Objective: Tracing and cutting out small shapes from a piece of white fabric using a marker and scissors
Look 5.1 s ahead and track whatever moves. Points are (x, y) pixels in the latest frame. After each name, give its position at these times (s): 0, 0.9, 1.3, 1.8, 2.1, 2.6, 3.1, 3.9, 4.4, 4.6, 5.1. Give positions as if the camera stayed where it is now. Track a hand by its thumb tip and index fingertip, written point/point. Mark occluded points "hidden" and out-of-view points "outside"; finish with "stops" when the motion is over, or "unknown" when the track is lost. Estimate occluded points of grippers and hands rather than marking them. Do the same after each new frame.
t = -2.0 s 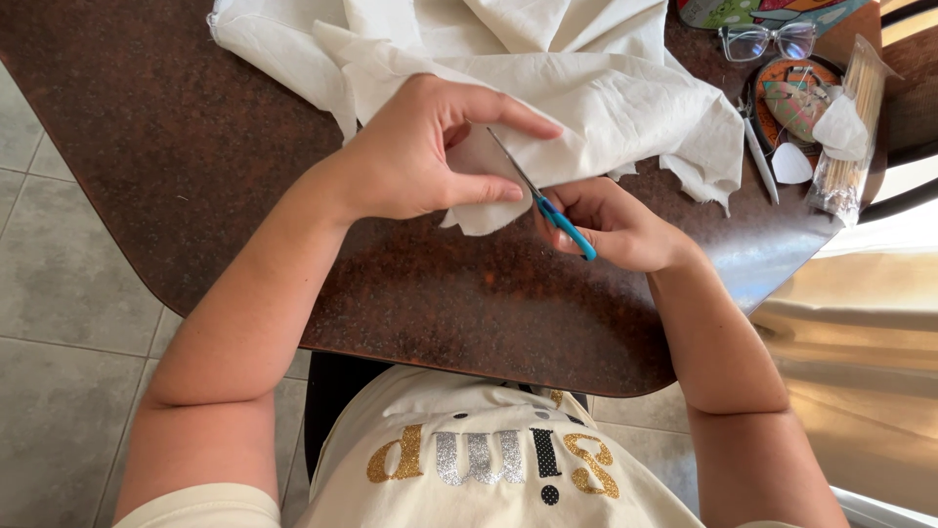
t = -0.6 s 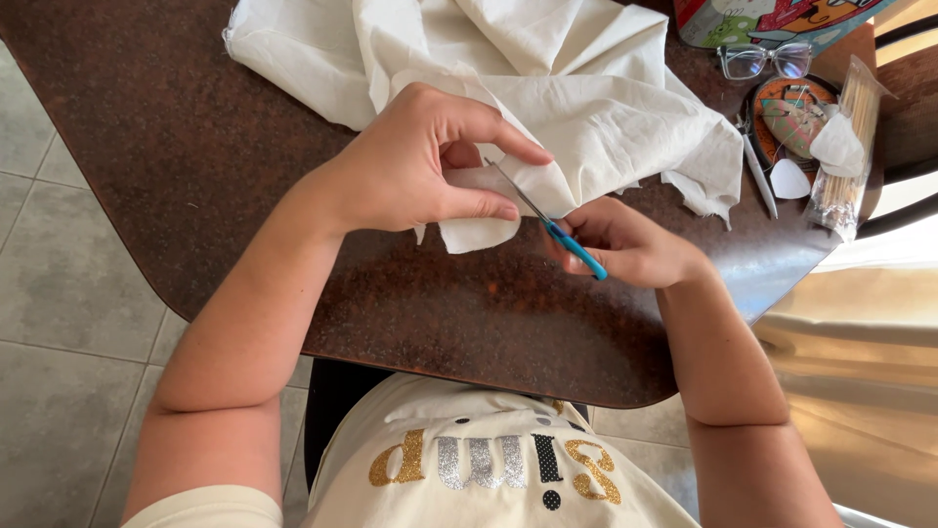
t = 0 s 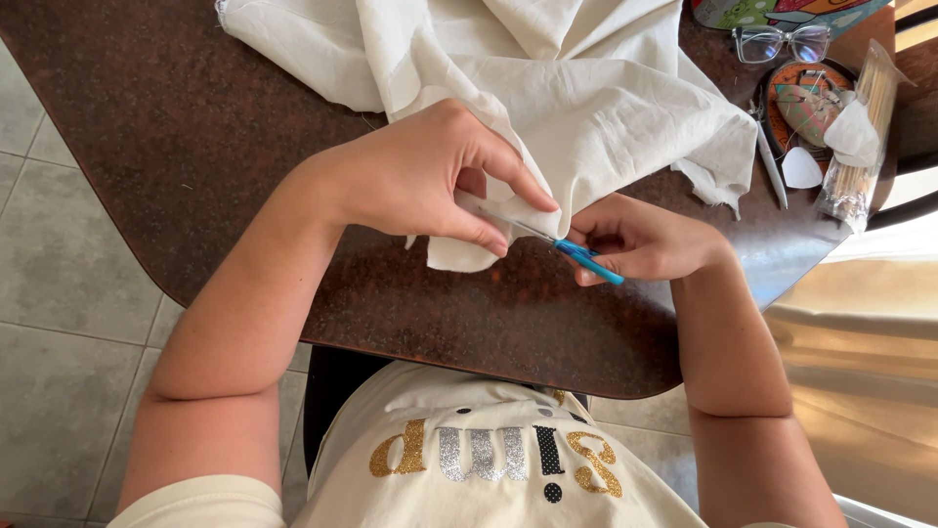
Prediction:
blue-handled scissors: (555, 242) (610, 161) (589, 188) (607, 191) (534, 236) (454, 271) (431, 276) (459, 280) stops
large white fabric sheet: (506, 88) (486, 114) stops
small white fabric petal: hidden (560, 98) (543, 132) (549, 161) (450, 204) (370, 264) (354, 280) (355, 294) (356, 301) (357, 304) (360, 308)
left hand: (503, 257)/(549, 216) (575, 145)/(575, 99) (573, 138)/(568, 71) (567, 161)/(568, 89) (481, 218)/(446, 141) (389, 274)/(348, 225) (374, 287)/(325, 235) (382, 298)/(329, 243) (386, 309)/(336, 256) (386, 312)/(339, 259) (392, 315)/(344, 264)
right hand: (581, 275)/(585, 275) (647, 205)/(611, 228) (603, 245)/(588, 249) (650, 253)/(612, 248) (568, 284)/(550, 288) (481, 302)/(483, 320) (455, 304)/(471, 307) (485, 311)/(512, 297) (488, 318)/(522, 284) (498, 310)/(529, 279) (492, 315)/(528, 283)

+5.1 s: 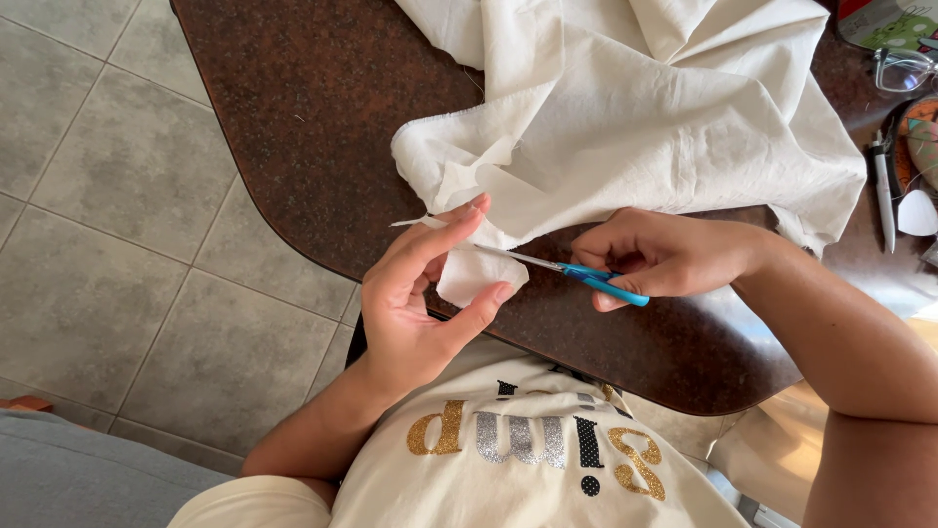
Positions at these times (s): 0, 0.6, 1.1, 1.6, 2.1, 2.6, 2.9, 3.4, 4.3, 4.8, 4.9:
blue-handled scissors: (563, 267) (562, 267) (561, 268) (551, 272) (541, 274) (661, 247) (723, 290) (751, 221) (794, 112) (839, 297) (842, 331)
large white fabric sheet: (630, 100) (630, 100) (630, 100) (630, 100) (630, 100) (630, 100) (630, 100) (672, 97) (670, 52) (675, 112) (661, 121)
small white fabric petal: (481, 273) (486, 280) (489, 288) (500, 291) (508, 291) (542, 273) (891, 272) outside outside stops
left hand: (507, 285)/(478, 225) (507, 279)/(500, 257) (517, 288)/(515, 259) (526, 294)/(521, 253) (531, 297)/(526, 255) (524, 275)/(498, 204) (527, 287)/(501, 213) (504, 212)/(496, 171) (605, 98)/(569, 121) (659, 273)/(630, 264) (685, 300)/(713, 280)
right hand: (591, 305)/(636, 279) (595, 305)/(641, 268) (610, 291)/(650, 262) (596, 299)/(639, 255) (588, 288)/(626, 260) (690, 300)/(589, 285) (741, 323)/(728, 317) unknown

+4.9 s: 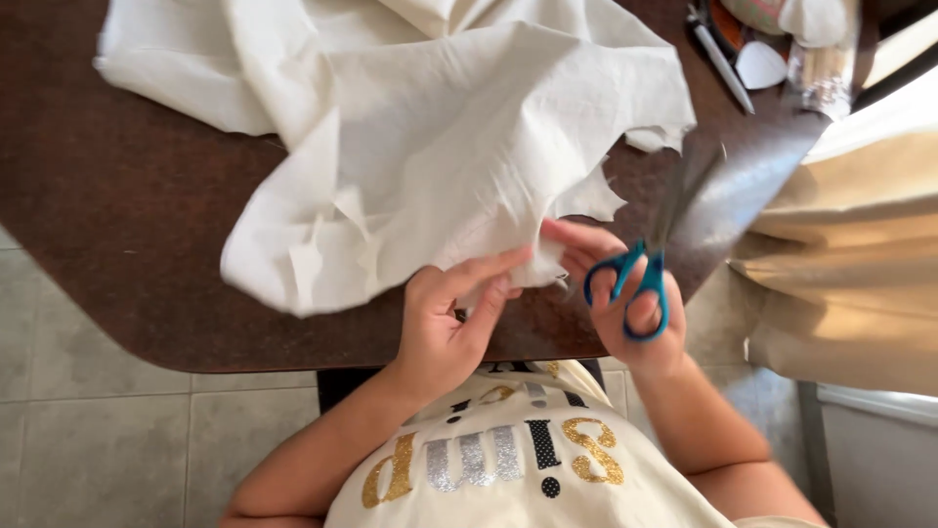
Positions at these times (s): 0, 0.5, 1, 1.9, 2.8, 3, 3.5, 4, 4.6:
blue-handled scissors: (651, 246) (580, 335) (559, 308) (559, 317) (560, 320) (561, 318) (556, 323) (554, 321) (549, 321)
large white fabric sheet: (410, 125) (445, 133) (439, 144) (440, 148) stops
left hand: (512, 275)/(523, 247) (535, 245)/(533, 189) (537, 269)/(530, 204) (544, 281)/(533, 208) (541, 290)/(537, 217) (543, 293)/(541, 223) (539, 291)/(535, 217) (539, 287)/(534, 226) (535, 282)/(514, 217)
right hand: (663, 304)/(593, 290) (594, 381)/(578, 383) (558, 351)/(548, 356) (558, 359)/(556, 366) (562, 364)/(557, 366) (563, 365)/(556, 364) (554, 363)/(557, 368) (552, 364)/(554, 370) (549, 364)/(550, 369)

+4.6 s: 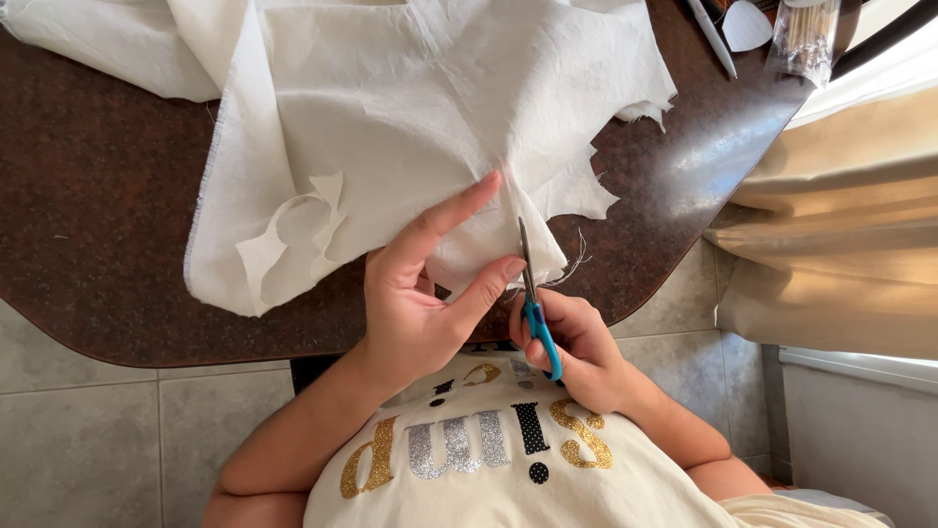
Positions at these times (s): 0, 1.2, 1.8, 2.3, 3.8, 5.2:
blue-handled scissors: (531, 299) (535, 299) (525, 310) (517, 305) (521, 304) (512, 309)
large white fabric sheet: (407, 117) (408, 123) (398, 124) (394, 131) (390, 133) (381, 135)
left hand: (516, 260)/(492, 188) (515, 285)/(512, 208) (491, 274)/(481, 216) (485, 283)/(476, 212) (476, 310)/(495, 238) (452, 311)/(467, 268)
right hand: (532, 346)/(532, 349) (540, 346)/(541, 347) (533, 357)/(536, 354) (529, 354)/(533, 350) (545, 350)/(571, 334) (534, 352)/(570, 328)

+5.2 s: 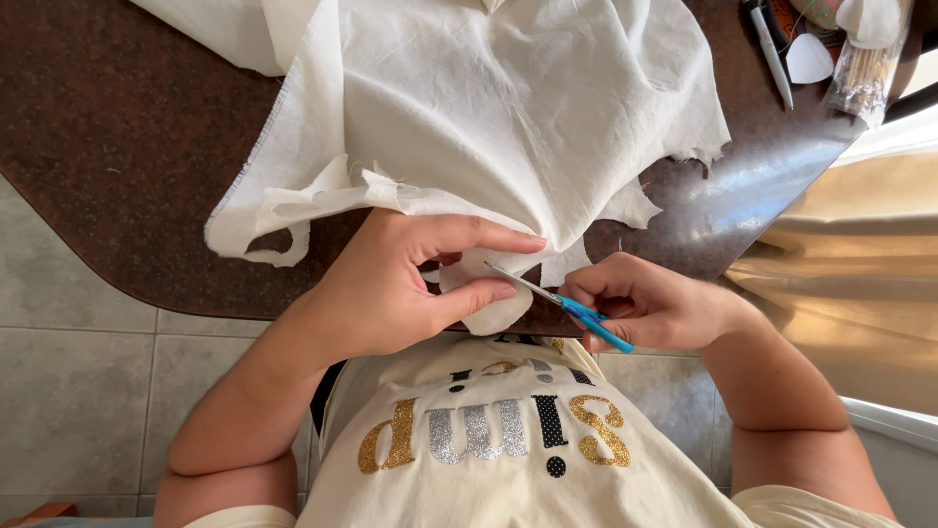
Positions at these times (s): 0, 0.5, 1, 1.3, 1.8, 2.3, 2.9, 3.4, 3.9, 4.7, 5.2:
blue-handled scissors: (560, 301) (559, 301) (543, 304) (539, 300) (536, 299) (536, 296) (543, 271) (522, 213) (523, 245) (505, 245) (502, 250)
large white fabric sheet: (484, 106) (488, 103) (467, 109) (461, 109) (460, 111) (463, 109) (459, 92) (426, 81) stops
small white fabric petal: (488, 296) (489, 302) (462, 312) (456, 313) (450, 318) (449, 325) (458, 282) (425, 222) (415, 250) (397, 276) (386, 296)
left hand: (511, 292)/(536, 252) (516, 299)/(535, 254) (492, 297)/(510, 254) (485, 303)/(505, 259) (477, 312)/(507, 268) (477, 325)/(514, 279) (444, 302)/(478, 204) (399, 295)/(340, 219) (433, 254)/(423, 234) (422, 274)/(356, 208) (414, 288)/(354, 215)
right hand: (580, 345)/(614, 327) (582, 344)/(606, 328) (563, 349)/(585, 335) (565, 349)/(581, 329) (559, 342)/(582, 326) (570, 334)/(592, 318) (583, 308)/(605, 282) (564, 264)/(571, 255) (555, 293)/(566, 279) (544, 294)/(562, 272) (545, 289)/(574, 261)

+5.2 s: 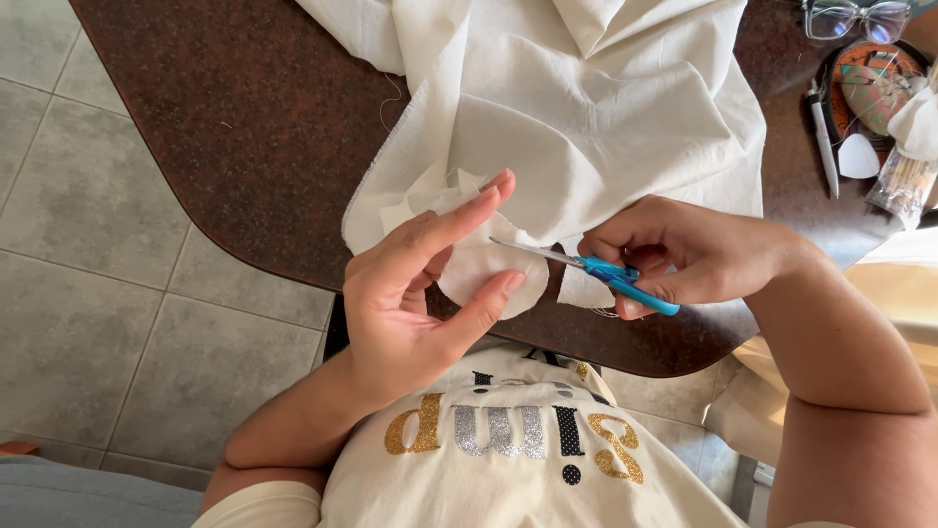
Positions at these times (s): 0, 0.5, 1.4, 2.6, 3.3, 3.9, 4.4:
blue-handled scissors: (582, 263) (577, 267) (581, 267) (571, 275) (557, 276) (560, 269) (565, 277)
small white fabric petal: (495, 276) (488, 281) (486, 290) (489, 300) (496, 306) (502, 302) (516, 306)
left hand: (515, 275)/(491, 197) (513, 286)/(488, 210) (518, 291)/(504, 218) (508, 287)/(507, 251) (515, 287)/(511, 245) (523, 284)/(516, 232) (535, 293)/(533, 243)
right hand: (624, 303)/(645, 285) (620, 298)/(651, 275) (626, 288)/(668, 267) (614, 298)/(654, 270) (601, 299)/(639, 272) (605, 299)/(640, 276) (611, 296)/(643, 277)

